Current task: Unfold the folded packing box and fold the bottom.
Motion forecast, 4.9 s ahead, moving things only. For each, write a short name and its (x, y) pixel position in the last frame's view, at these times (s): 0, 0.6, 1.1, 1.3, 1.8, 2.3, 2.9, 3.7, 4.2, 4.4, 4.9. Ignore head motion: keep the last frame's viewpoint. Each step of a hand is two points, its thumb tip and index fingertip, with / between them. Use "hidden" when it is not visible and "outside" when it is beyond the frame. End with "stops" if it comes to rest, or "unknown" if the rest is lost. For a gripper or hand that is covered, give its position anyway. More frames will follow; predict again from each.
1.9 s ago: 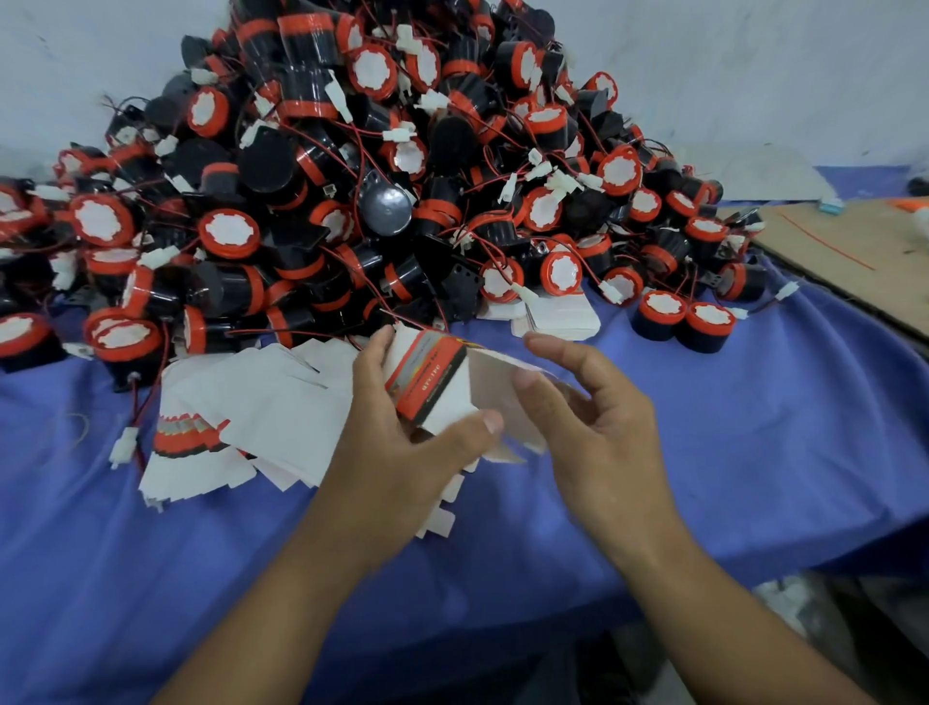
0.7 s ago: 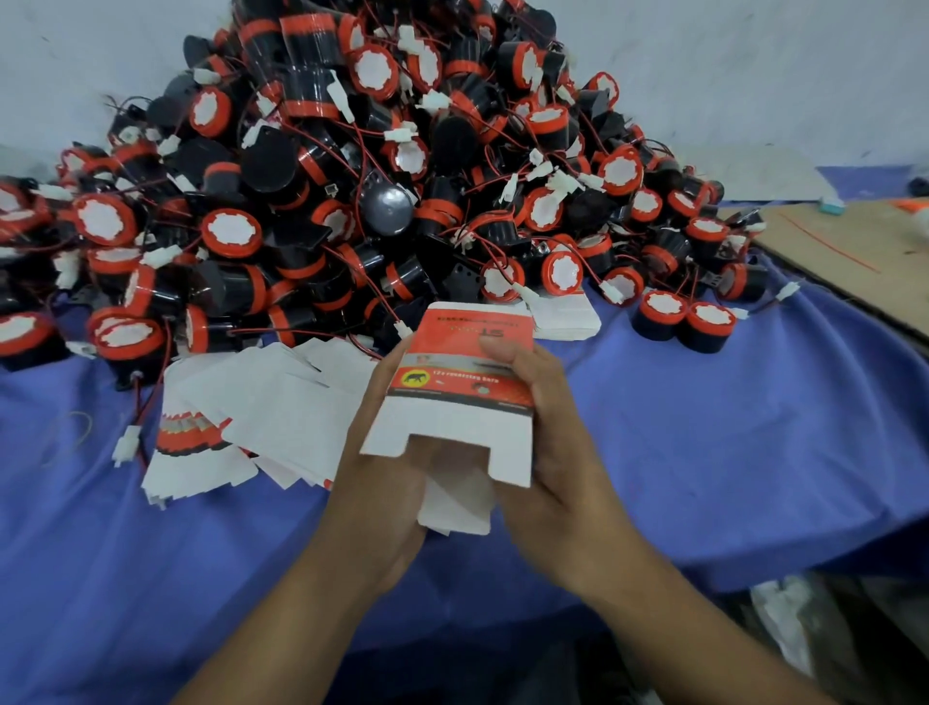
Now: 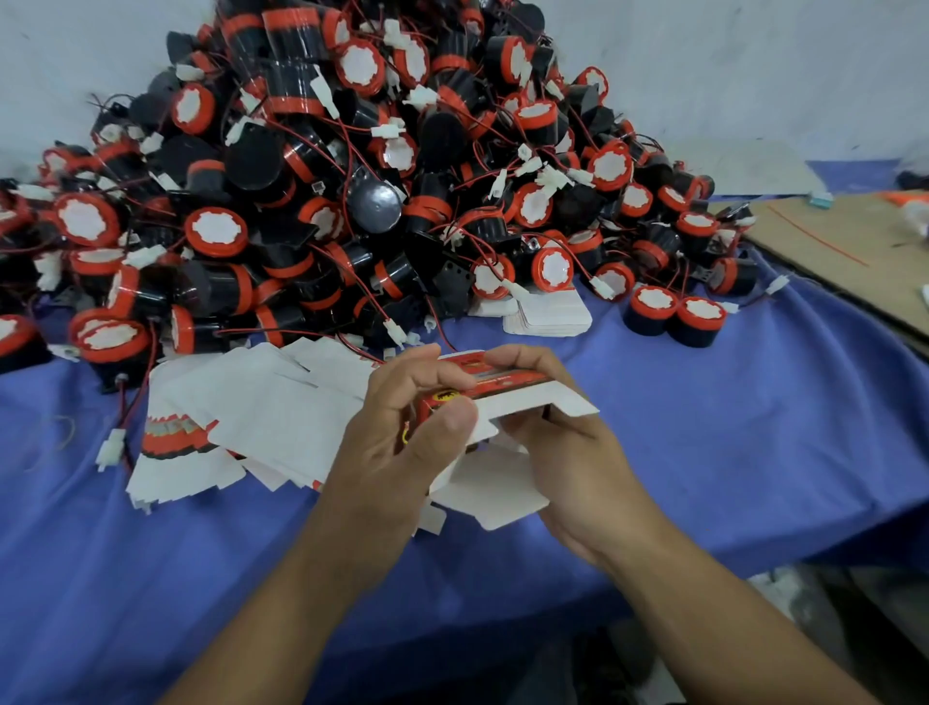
red and white packing box: (486, 422) (480, 409) (512, 416) (529, 457) (465, 410) (472, 412) (473, 419) (472, 419) (467, 414) (460, 416) (494, 411)
left hand: (468, 401)/(479, 389) (428, 394)/(460, 349) (498, 459)/(508, 366) (524, 521)/(513, 362) (511, 451)/(477, 369) (521, 450)/(459, 353) (518, 436)/(455, 368) (518, 438)/(453, 357) (517, 440)/(452, 358) (507, 433)/(442, 365) (515, 471)/(483, 364)
right hand: (493, 408)/(483, 375) (492, 382)/(505, 304) (512, 373)/(500, 332) (513, 393)/(473, 367) (520, 340)/(449, 358) (485, 386)/(470, 327) (493, 389)/(497, 302) (502, 384)/(502, 301) (495, 395)/(478, 329) (472, 400)/(477, 323) (506, 476)/(492, 411)

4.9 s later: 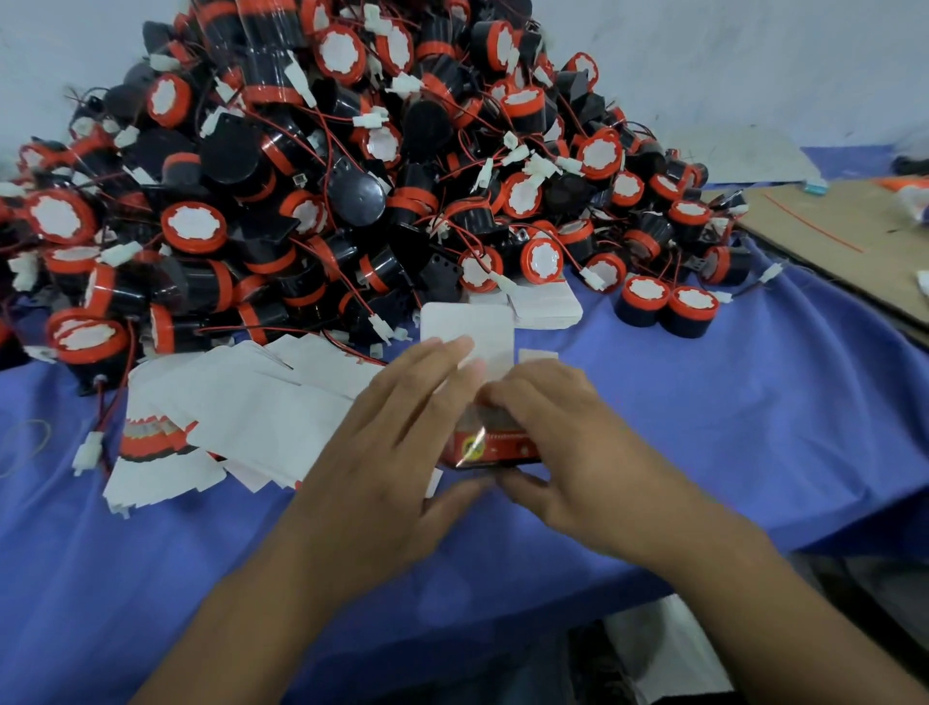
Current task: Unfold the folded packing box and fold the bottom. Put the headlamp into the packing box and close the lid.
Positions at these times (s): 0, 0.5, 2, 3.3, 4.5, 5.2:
red and white packing box: (479, 407) (464, 416) (446, 415) (446, 430) (442, 441) (441, 431)
black and red headlamp with wires: hidden hidden (507, 324) (573, 324) (440, 424) (435, 431)
left hand: (500, 468)/(466, 358) (432, 475)/(414, 419) (438, 459)/(418, 398) (414, 477)/(422, 415) (421, 407)/(444, 408) (450, 456)/(445, 397)
right hand: (493, 472)/(477, 406) (485, 448)/(508, 433) (564, 228)/(607, 257) (662, 184)/(680, 140) (465, 449)/(446, 400) (437, 434)/(419, 385)

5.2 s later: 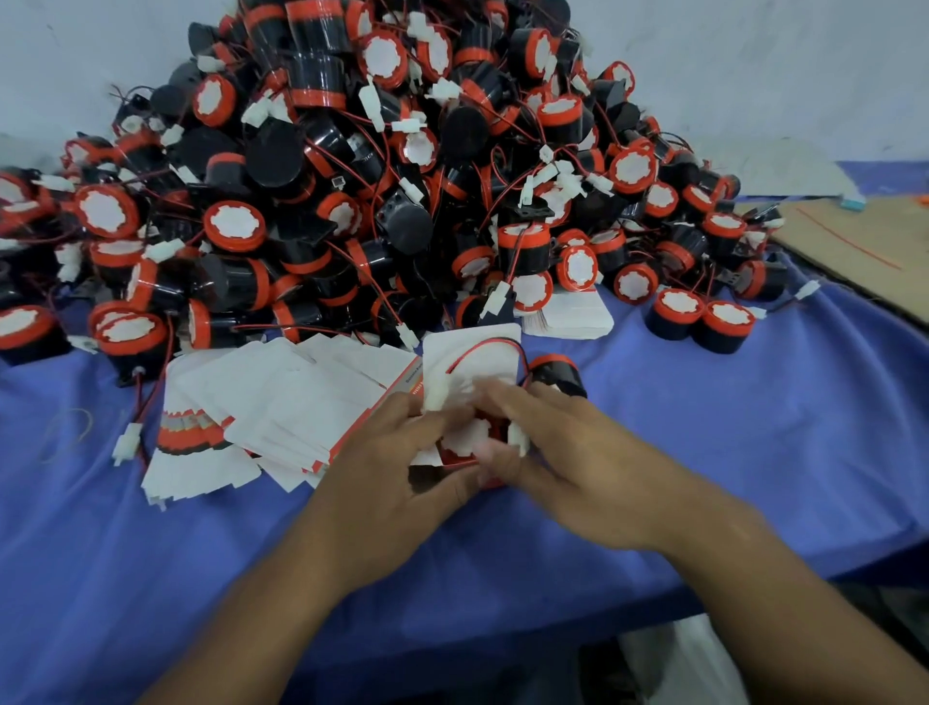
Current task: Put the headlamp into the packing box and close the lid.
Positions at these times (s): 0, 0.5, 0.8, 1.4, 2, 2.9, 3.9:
left hand: (484, 465)/(478, 405) (486, 470)/(479, 410) (488, 473)/(481, 407) (491, 475)/(486, 413) (493, 480)/(485, 412) (479, 435)/(465, 409) (462, 432)/(449, 348)
right hand: (475, 443)/(456, 392) (559, 364)/(555, 377) (560, 376)/(517, 389) (538, 423)/(531, 443) (533, 447)/(524, 445) (529, 428)/(485, 422) (508, 355)/(492, 365)

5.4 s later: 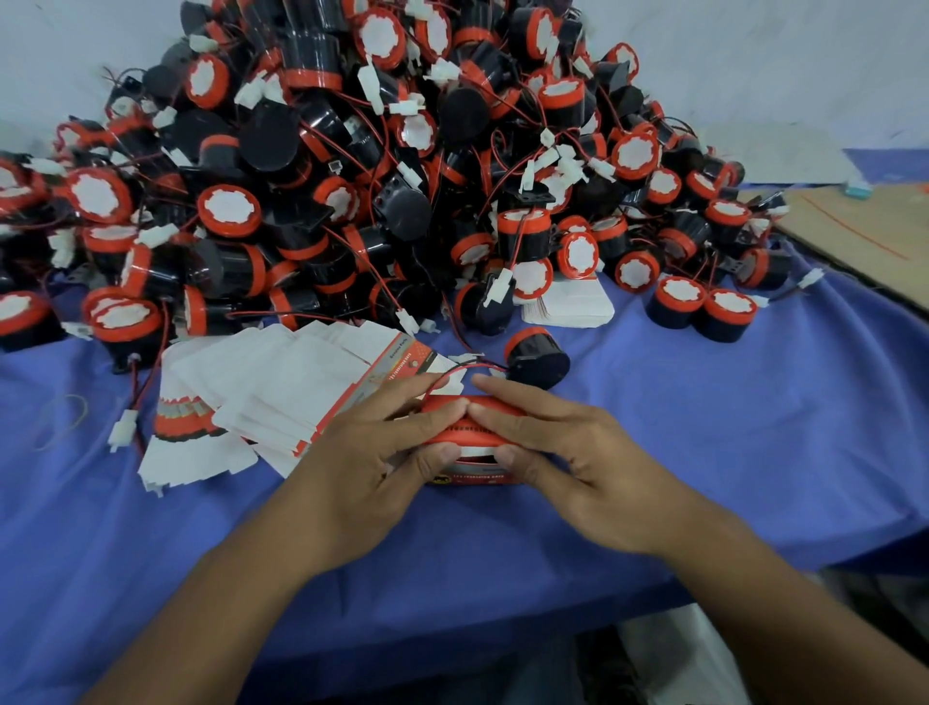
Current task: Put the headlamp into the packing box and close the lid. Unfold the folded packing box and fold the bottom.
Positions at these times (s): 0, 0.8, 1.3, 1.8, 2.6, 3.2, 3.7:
red and white packing box: (348, 392) (348, 392) (348, 392) (348, 392) (361, 400) (367, 404) (377, 420)
left hand: (450, 438)/(458, 389) (459, 463)/(482, 427) (460, 467)/(471, 411) unknown
right hand: (502, 444)/(469, 403) (501, 463)/(480, 405) (499, 470)/(479, 427) unknown

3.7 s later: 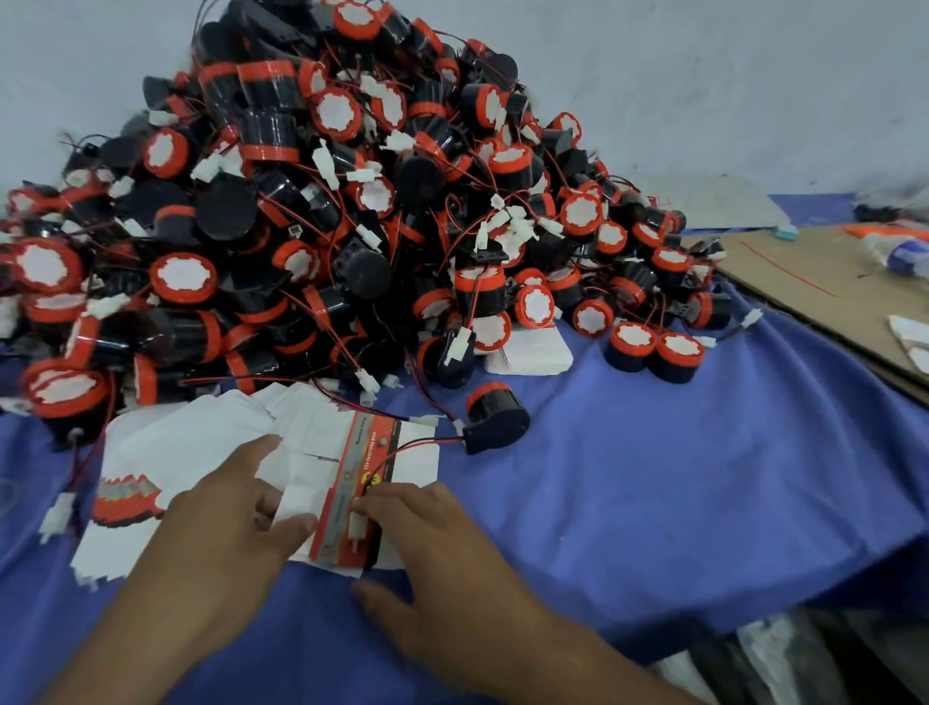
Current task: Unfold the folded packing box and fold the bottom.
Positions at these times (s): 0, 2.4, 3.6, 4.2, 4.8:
red and white packing box: (337, 487) (423, 472) (438, 462) (432, 468) (425, 477)
left hand: (310, 520)/(284, 435) (427, 551)/(378, 395) (410, 492)/(386, 407) (408, 477)/(409, 436) (389, 486)/(398, 429)
right hand: (354, 574)/(348, 499) (455, 464)/(438, 414) unknown

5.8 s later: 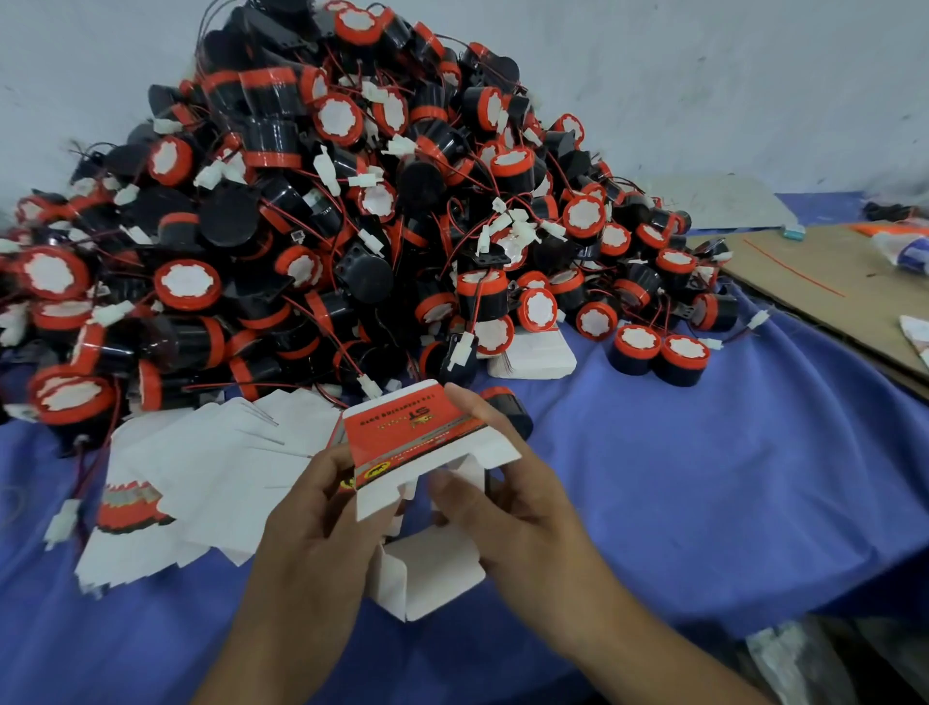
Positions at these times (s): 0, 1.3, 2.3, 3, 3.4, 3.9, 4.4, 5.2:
red and white packing box: (421, 480) (402, 478) (441, 490) (460, 460) (458, 509) (445, 496) (426, 513) (424, 517)
left hand: (394, 496)/(401, 441) (399, 487)/(393, 441) (418, 514)/(423, 436) (480, 539)/(456, 457) (497, 586)/(455, 421) (483, 551)/(454, 424) (462, 548)/(419, 433) (463, 555)/(423, 438)
right hand: (436, 477)/(437, 392) (402, 498)/(421, 384) (429, 510)/(432, 421) (453, 445)/(448, 383) (427, 489)/(433, 424) (498, 410)/(435, 398) (422, 486)/(422, 410) (431, 481)/(418, 421)

